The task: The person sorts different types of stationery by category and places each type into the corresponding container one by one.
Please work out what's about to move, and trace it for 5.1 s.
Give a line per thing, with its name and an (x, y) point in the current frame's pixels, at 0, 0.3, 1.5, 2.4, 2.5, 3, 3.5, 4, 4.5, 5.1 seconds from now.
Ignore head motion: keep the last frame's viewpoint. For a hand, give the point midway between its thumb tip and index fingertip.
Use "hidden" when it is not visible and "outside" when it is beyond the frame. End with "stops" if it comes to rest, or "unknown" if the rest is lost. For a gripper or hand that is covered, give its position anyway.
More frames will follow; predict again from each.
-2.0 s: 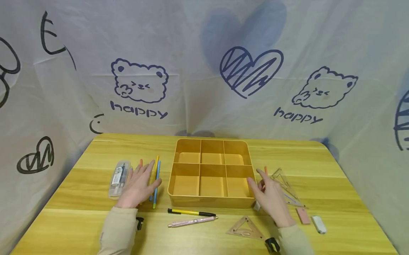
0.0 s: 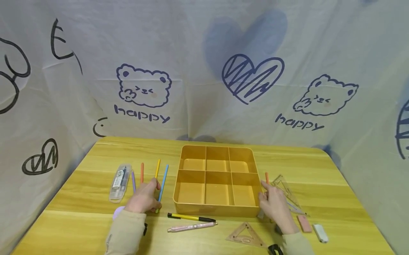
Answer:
blue pencil: (162, 188) (164, 187) (163, 172) (161, 155) (160, 155) (165, 153) (170, 153) (178, 156) (176, 168) (179, 168)
left hand: (161, 195) (161, 193) (162, 190) (159, 170) (159, 169) (160, 165) (163, 163) (168, 164) (171, 168) (173, 169)

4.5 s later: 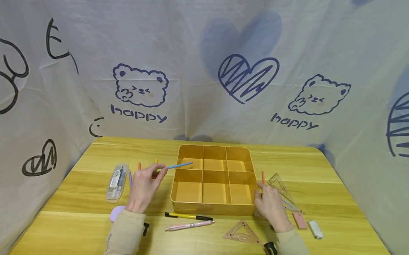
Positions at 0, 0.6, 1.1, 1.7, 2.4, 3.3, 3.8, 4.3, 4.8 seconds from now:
blue pencil: (173, 167) (176, 167) (187, 164) stops
yellow pencil: (156, 161) (156, 161) (156, 161) (156, 161) (156, 161) (156, 161) (156, 186) (155, 184) (155, 173)
left hand: (168, 167) (170, 168) (170, 167) (162, 166) (155, 170) (153, 179) (153, 183) (152, 182) (153, 175)

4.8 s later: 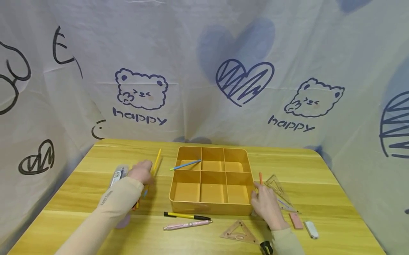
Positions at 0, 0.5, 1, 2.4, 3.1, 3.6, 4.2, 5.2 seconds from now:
yellow pencil: (153, 171) (154, 159) (155, 151) (178, 158) (184, 165) stops
left hand: (153, 175) (154, 169) (154, 163) (176, 159) (181, 164) (182, 165) (153, 164) (140, 183)

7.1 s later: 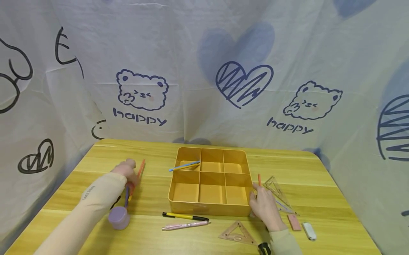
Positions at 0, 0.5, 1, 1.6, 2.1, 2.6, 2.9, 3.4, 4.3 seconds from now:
red-orange pencil: (137, 179) (144, 169) (153, 156) (174, 156) (180, 157) (172, 150) (176, 157) (179, 163) (185, 167)
left hand: (137, 174) (144, 167) (156, 159) (172, 160) (173, 159) (169, 150) (171, 153) (178, 159) (182, 164)

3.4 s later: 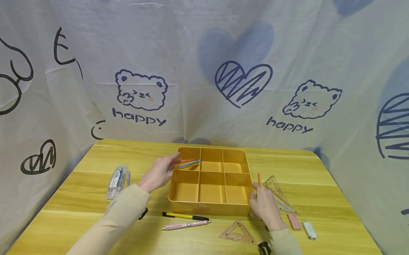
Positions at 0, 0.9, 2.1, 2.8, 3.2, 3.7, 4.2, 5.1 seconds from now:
red-orange pencil: (179, 162) (185, 167) stops
purple pencil: (128, 180) (128, 180) (128, 180) (128, 180) (129, 192) (129, 189) (132, 180) (146, 159)
left hand: (177, 159) (182, 164) (135, 179) (129, 187) (130, 190) (129, 189) (132, 178) (148, 164)

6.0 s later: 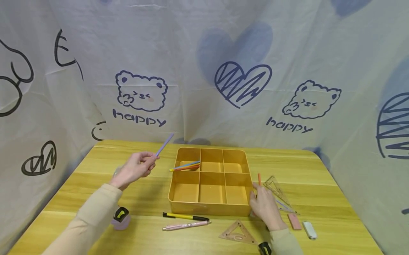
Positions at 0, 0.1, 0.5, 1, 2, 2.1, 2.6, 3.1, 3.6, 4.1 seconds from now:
purple pencil: (159, 152) (160, 151) (168, 153) (174, 158) (183, 166) stops
left hand: (160, 157) (160, 157) (165, 157) (172, 158) (174, 167) (173, 168) (179, 173) stops
right hand: (248, 183) (248, 183) (248, 183) (248, 184) (248, 184) (248, 184) (248, 184) (255, 185) (257, 199) (257, 203)

